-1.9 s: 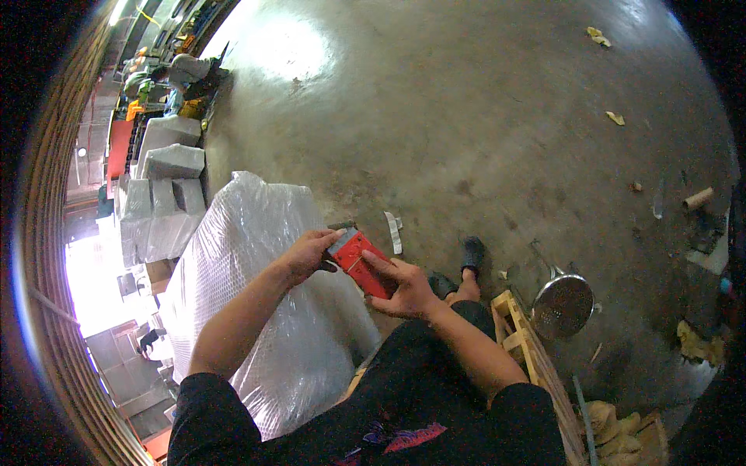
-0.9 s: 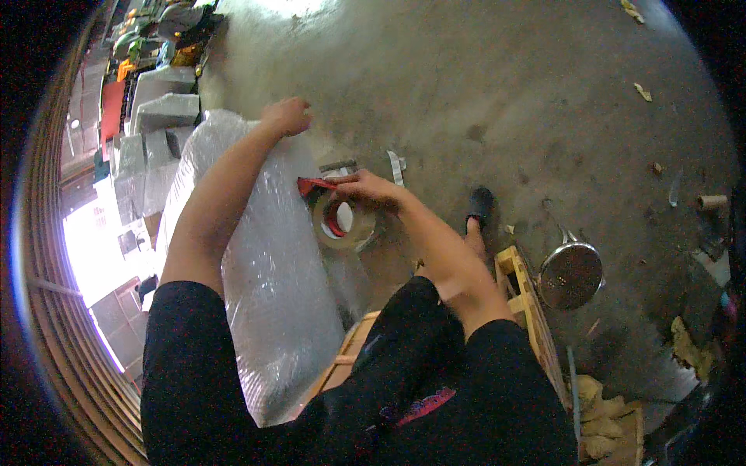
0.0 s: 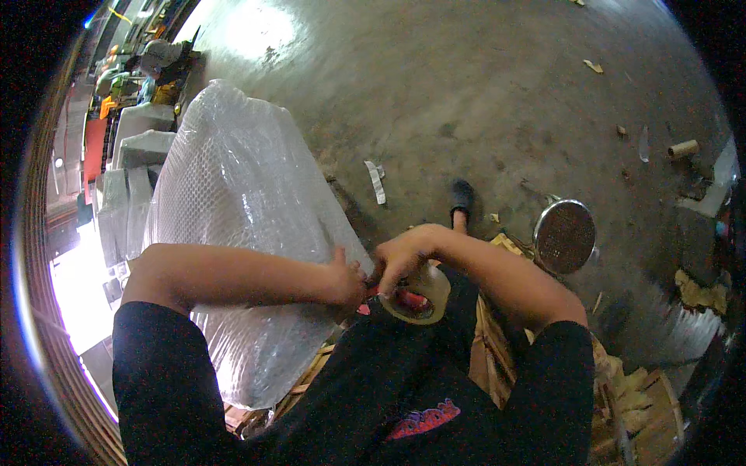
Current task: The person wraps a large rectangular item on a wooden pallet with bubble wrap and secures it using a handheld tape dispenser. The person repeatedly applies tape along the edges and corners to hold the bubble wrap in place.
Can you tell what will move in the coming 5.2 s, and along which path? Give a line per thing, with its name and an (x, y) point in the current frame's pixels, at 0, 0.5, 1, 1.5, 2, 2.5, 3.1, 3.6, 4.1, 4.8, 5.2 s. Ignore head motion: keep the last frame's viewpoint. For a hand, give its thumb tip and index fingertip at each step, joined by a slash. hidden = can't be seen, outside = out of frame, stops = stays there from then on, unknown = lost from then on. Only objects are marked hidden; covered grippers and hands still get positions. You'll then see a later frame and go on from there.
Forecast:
red tape dispenser with tape roll: (402, 296) (393, 173) (361, 173) (319, 171) (313, 178) (365, 249) (400, 307) (417, 222) (485, 190) (446, 45) outside
left hand: (348, 328)/(365, 293) (377, 291)/(369, 280) (333, 131)/(345, 147) (261, 111)/(255, 111) (287, 119)/(277, 120) (319, 190)/(308, 185) (334, 342)/(356, 308) (352, 336)/(365, 311) (365, 215)/(359, 206) (339, 118)/(326, 145) (246, 69)/(262, 102)
right hand: (385, 302)/(384, 295) (398, 205)/(391, 171) (386, 212)/(362, 151) (328, 160)/(316, 159) (317, 165)/(307, 167) (368, 243)/(347, 235) (384, 320)/(380, 301) (424, 257)/(425, 231) (491, 222)/(487, 191) (460, 52)/(445, 40) outside

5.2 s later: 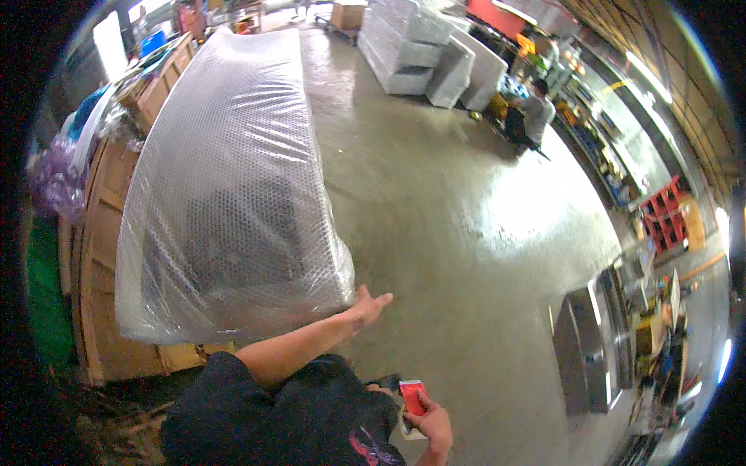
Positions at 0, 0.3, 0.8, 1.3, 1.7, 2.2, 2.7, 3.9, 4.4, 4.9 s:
red tape dispenser with tape roll: (413, 401) (448, 370) (470, 315) (422, 228) (420, 175) (371, 92) (335, 75) (225, 48) (147, 71) (149, 81)
left hand: (388, 297)/(361, 288) (353, 260)/(345, 273) (337, 245)/(304, 218) (342, 145)/(307, 129) (302, 109)/(274, 103) (289, 122)/(267, 122) (295, 43)/(277, 50) (255, 46)/(252, 50) (252, 50)/(255, 55) (256, 55)/(258, 58)
right hand: (403, 416)/(422, 393) (447, 388)/(455, 362) (478, 329)/(472, 304) (440, 230)/(424, 214) (427, 169)/(419, 158) (385, 89)/(369, 80) (347, 65)/(330, 63) (235, 38)/(224, 32) (159, 58)/(152, 55) (145, 67)/(143, 67)

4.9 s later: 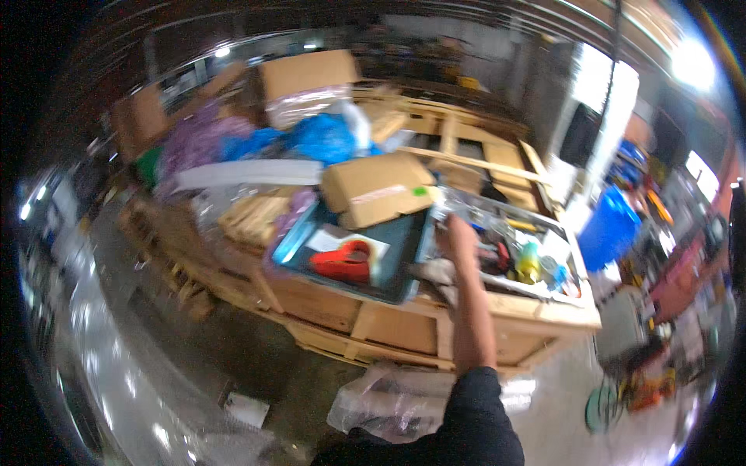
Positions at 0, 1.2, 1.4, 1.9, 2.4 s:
right hand: (435, 233)/(441, 226) outside unknown

